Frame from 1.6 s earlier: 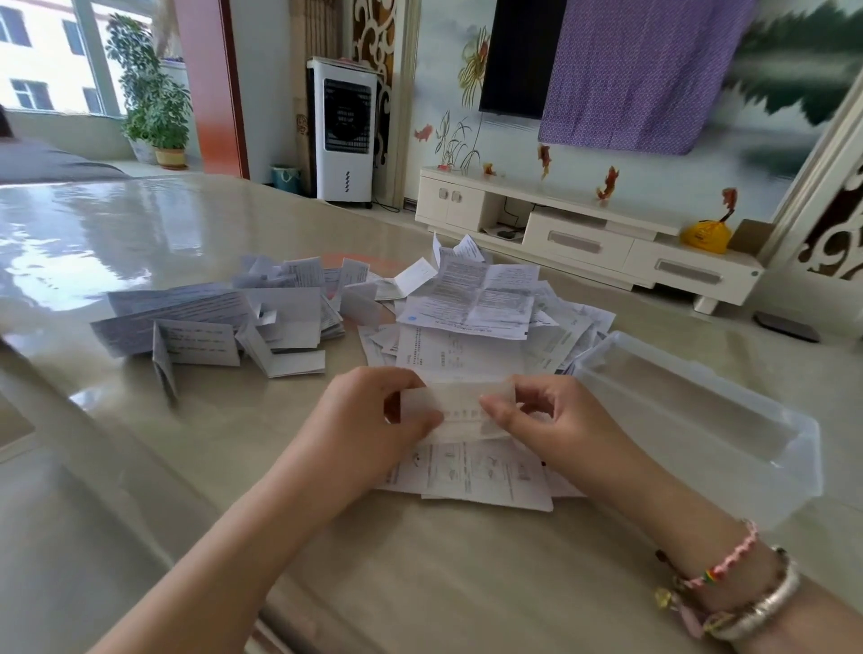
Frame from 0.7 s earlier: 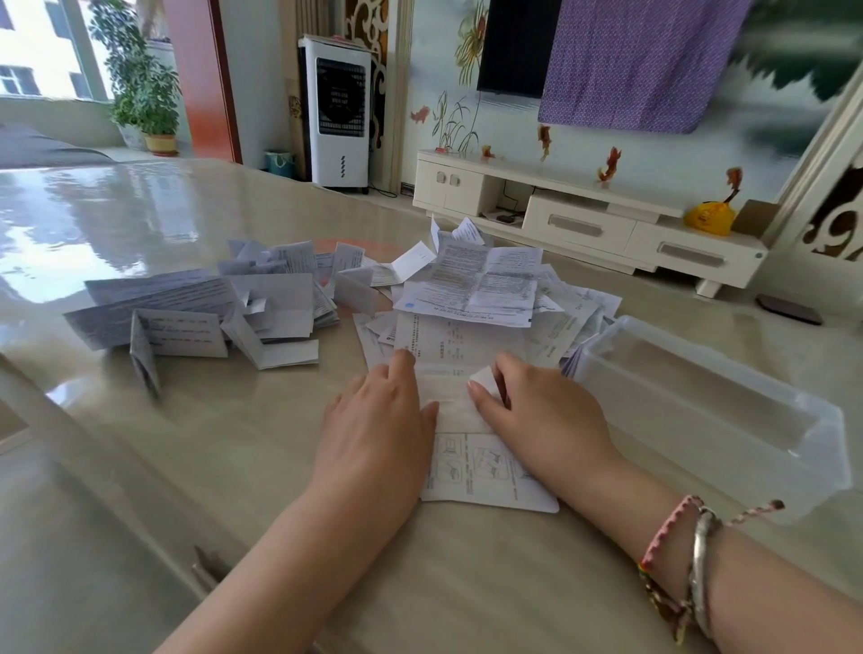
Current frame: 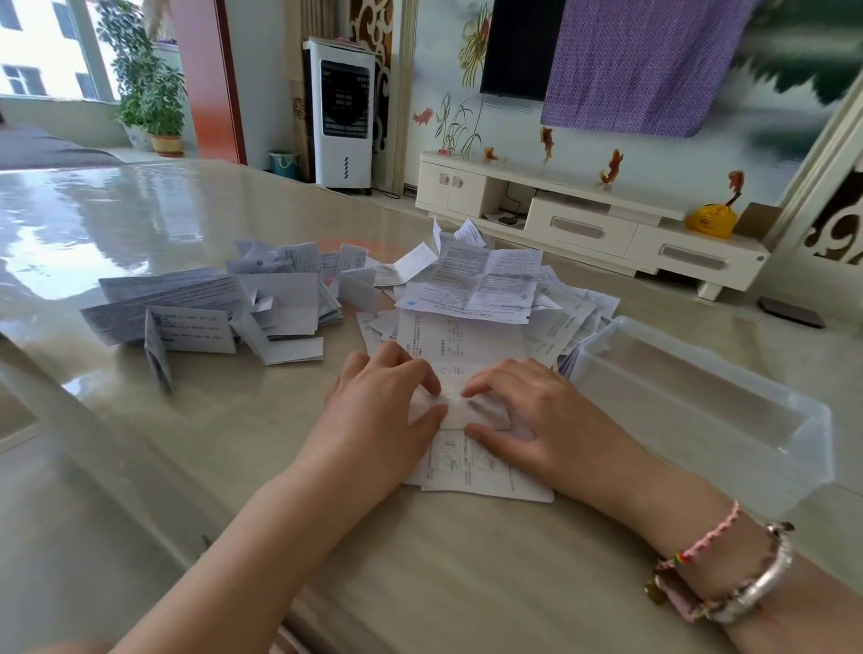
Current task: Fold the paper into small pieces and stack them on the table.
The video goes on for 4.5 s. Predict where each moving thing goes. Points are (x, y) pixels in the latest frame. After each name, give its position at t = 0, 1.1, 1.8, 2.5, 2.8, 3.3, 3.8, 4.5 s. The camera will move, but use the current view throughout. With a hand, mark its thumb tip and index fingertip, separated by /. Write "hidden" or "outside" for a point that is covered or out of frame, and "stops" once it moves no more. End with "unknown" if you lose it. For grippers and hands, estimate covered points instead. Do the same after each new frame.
left hand: (453, 395)/(446, 375) (432, 368)/(416, 352) (420, 374)/(417, 358) (427, 383)/(428, 338) (409, 387)/(424, 345) (448, 412)/(442, 365) (441, 397)/(446, 400) (453, 419)/(457, 415)
right hand: (461, 424)/(460, 398) (464, 380)/(485, 396) (434, 395)/(464, 363) (508, 398)/(502, 366) (516, 397)/(491, 358) (470, 426)/(449, 394) (480, 420)/(468, 409) (472, 444)/(451, 437)

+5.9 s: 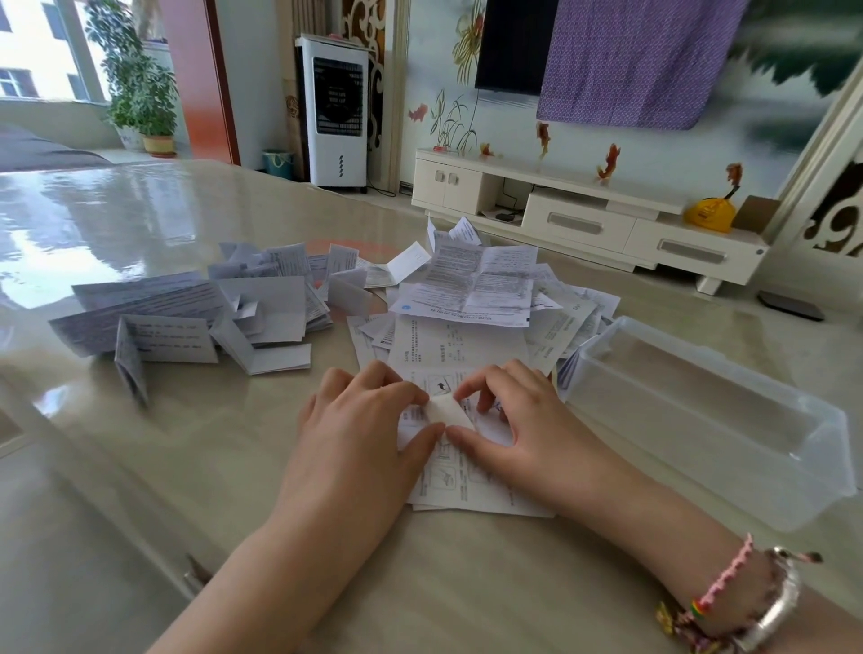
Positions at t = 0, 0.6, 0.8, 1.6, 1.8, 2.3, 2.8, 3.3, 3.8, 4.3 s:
cream paper slip: (445, 411) (456, 425) (449, 424) (305, 329) (321, 361) (326, 380) (317, 386) (307, 393) (296, 400) (296, 400)
creased printed instruction sheet: (469, 283) (469, 283) (469, 283) (469, 283) (469, 283) (458, 313) (461, 336) (433, 385) (443, 390) (463, 411)
left hand: (452, 408)/(438, 381) (459, 408)/(464, 382) (481, 416)/(464, 381) (319, 332)/(317, 308) (312, 354)/(334, 352) (305, 381)/(341, 333) (416, 355)/(421, 363) (404, 379)/(389, 332) (436, 404)/(434, 365) (464, 449)/(458, 380)
right hand: (438, 425)/(446, 390) (473, 413)/(476, 386) (496, 390)/(493, 371) (449, 353)/(459, 331) (456, 363)/(459, 321) (490, 391)/(474, 376) (531, 351)/(501, 325) (459, 419)/(446, 373) (451, 442)/(441, 386) (484, 390)/(513, 348)

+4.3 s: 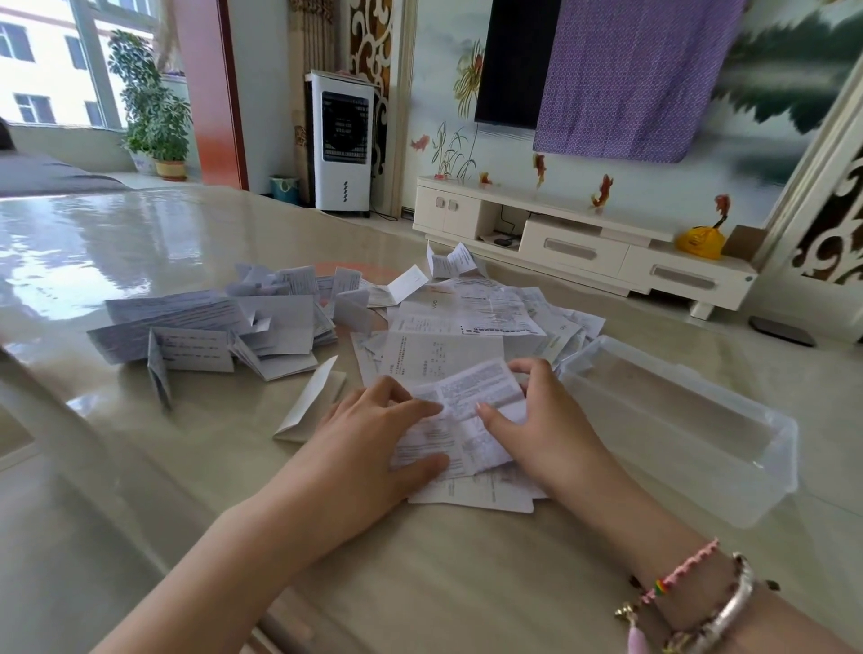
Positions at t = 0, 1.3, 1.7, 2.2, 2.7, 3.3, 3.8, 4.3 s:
creased printed instruction sheet: (456, 422) (467, 418) (463, 435) (459, 420) (456, 423) (455, 422) (466, 445) (449, 401)
left hand: (454, 450)/(450, 389) (457, 432)/(462, 395) (473, 477)/(464, 415) (435, 406)/(430, 411) (428, 410)/(447, 391) (430, 422)/(437, 411) (456, 446)/(453, 436) (443, 431)/(421, 405)
right hand: (474, 399)/(501, 362) (487, 393)/(487, 379) (463, 466)/(456, 423) (480, 405)/(485, 414) (482, 418)/(456, 393) (475, 439)/(454, 418) (447, 461)/(437, 430) (446, 411)/(457, 363)

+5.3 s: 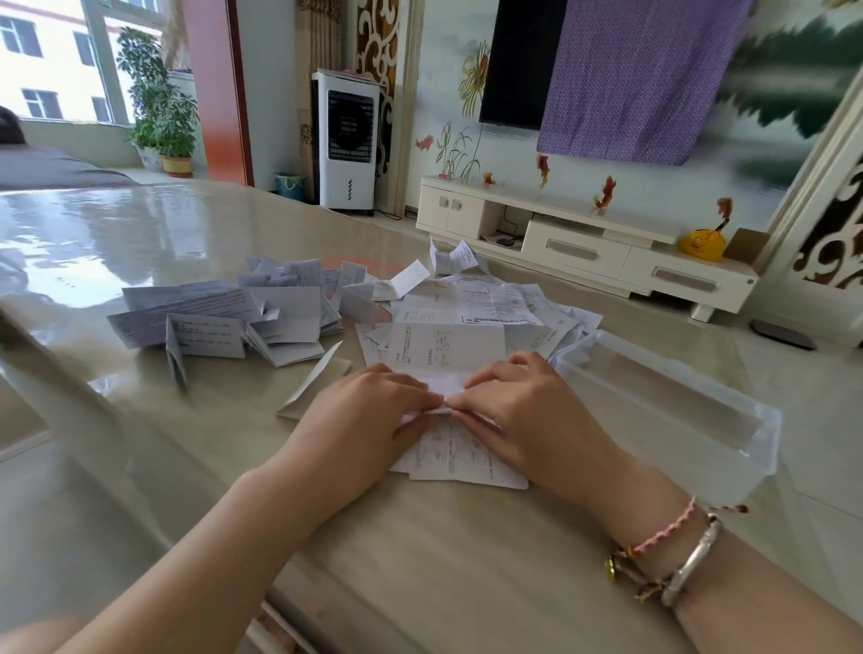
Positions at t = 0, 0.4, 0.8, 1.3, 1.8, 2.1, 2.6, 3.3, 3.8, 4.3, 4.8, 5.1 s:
creased printed instruction sheet: (444, 405) (420, 368) (419, 371) (356, 319) (333, 318) (344, 319) stops
thin white receipt: (476, 302) (476, 302) (476, 302) (476, 302) (476, 302) (476, 302) (479, 298) (451, 372) (441, 404) (436, 408) (441, 409) (446, 412)
left hand: (444, 415)/(452, 405) (398, 371)/(417, 358) (397, 376)/(418, 357) (333, 361)/(351, 360) (306, 358)/(334, 350) (351, 337)/(371, 334) (442, 376)/(452, 367) (433, 376)/(434, 380) (435, 387)/(411, 326) (427, 397)/(409, 339) (428, 401)/(431, 351) (440, 419)/(436, 370)
right hand: (450, 409)/(450, 409) (432, 377)/(420, 365) (432, 377)/(419, 365) (386, 324)/(368, 314) (383, 322)/(347, 308) (487, 311)/(472, 320) (521, 321)/(507, 320) (468, 383)/(469, 368) (469, 383)/(476, 363) (466, 400)/(467, 376) (453, 401)/(471, 371) (479, 406)/(490, 365)

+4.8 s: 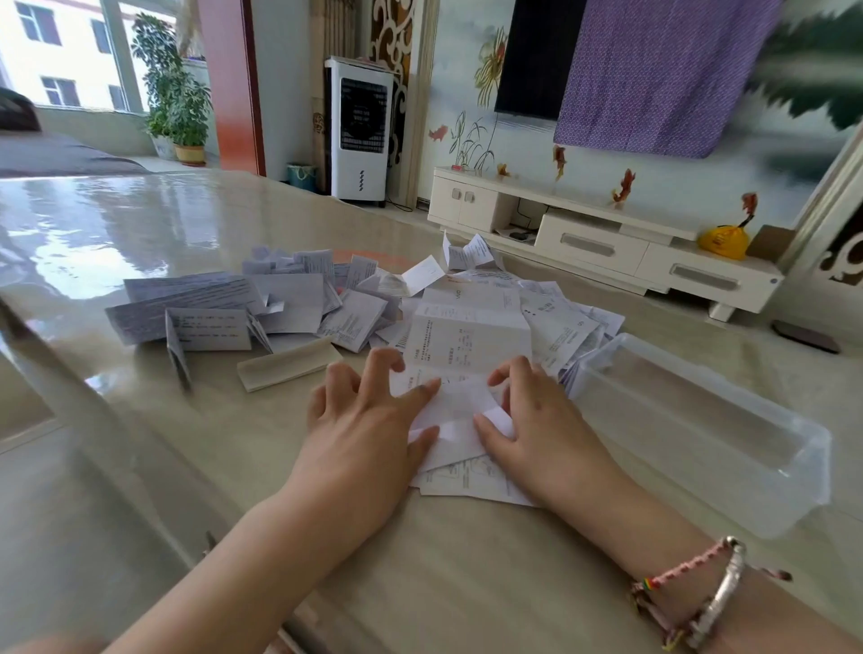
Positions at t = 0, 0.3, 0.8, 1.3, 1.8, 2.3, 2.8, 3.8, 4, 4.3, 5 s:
thin white receipt: (456, 418) (461, 422) (458, 428) (456, 407) (454, 414) (460, 415) (455, 419) (471, 421) (480, 424) (453, 421) (472, 430)
left hand: (442, 409)/(445, 354) (455, 429)/(450, 375) (469, 453)/(460, 399) (431, 379)/(437, 386) (423, 382)/(425, 349) (422, 382)/(407, 379) (436, 393)/(419, 380) (478, 437)/(482, 428) (473, 436)/(462, 437) (457, 419)/(440, 396) (496, 427)/(472, 390)
right hand: (468, 408)/(487, 377) (496, 415)/(509, 371) (470, 450)/(456, 396) (475, 387)/(487, 410) (465, 393)/(494, 395) (493, 404)/(474, 364) (468, 449)/(451, 414) (479, 430)/(482, 421) (475, 416)/(478, 413) (452, 420)/(455, 358) (510, 412)/(509, 370)

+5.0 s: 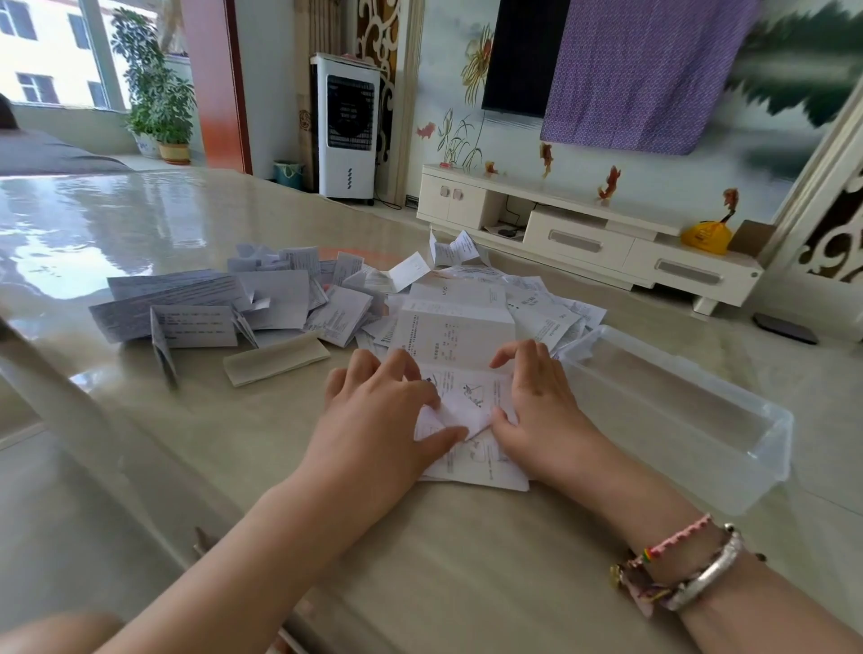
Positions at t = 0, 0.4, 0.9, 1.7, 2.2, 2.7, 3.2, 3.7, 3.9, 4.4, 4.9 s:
thin white receipt: (452, 418) (446, 402) (330, 369) hidden hidden hidden hidden hidden hidden (323, 370) hidden
white vivo fold-out booklet: (461, 378) (461, 378) (461, 378) (423, 389) (428, 385) (444, 383) (446, 377) (431, 335) (442, 358) (409, 326) (375, 366)
left hand: (477, 416)/(454, 381) (470, 401)/(451, 356) (342, 371)/(325, 343) (393, 348)/(401, 349) (391, 298)/(396, 351) (393, 386)/(389, 301) (407, 395)/(413, 325) (431, 385)/(405, 297) (425, 384)/(404, 262) (456, 340)/(439, 322) (361, 339)/(356, 306)
right hand: (492, 402)/(490, 361) (473, 404)/(474, 371) (434, 486)/(426, 384) (453, 439)/(453, 413) (482, 367)/(465, 391) (465, 405)/(461, 367) (467, 398)/(470, 393) (463, 384)/(460, 372) (466, 369)/(486, 310) (455, 379)/(449, 360) (441, 515)/(432, 377)

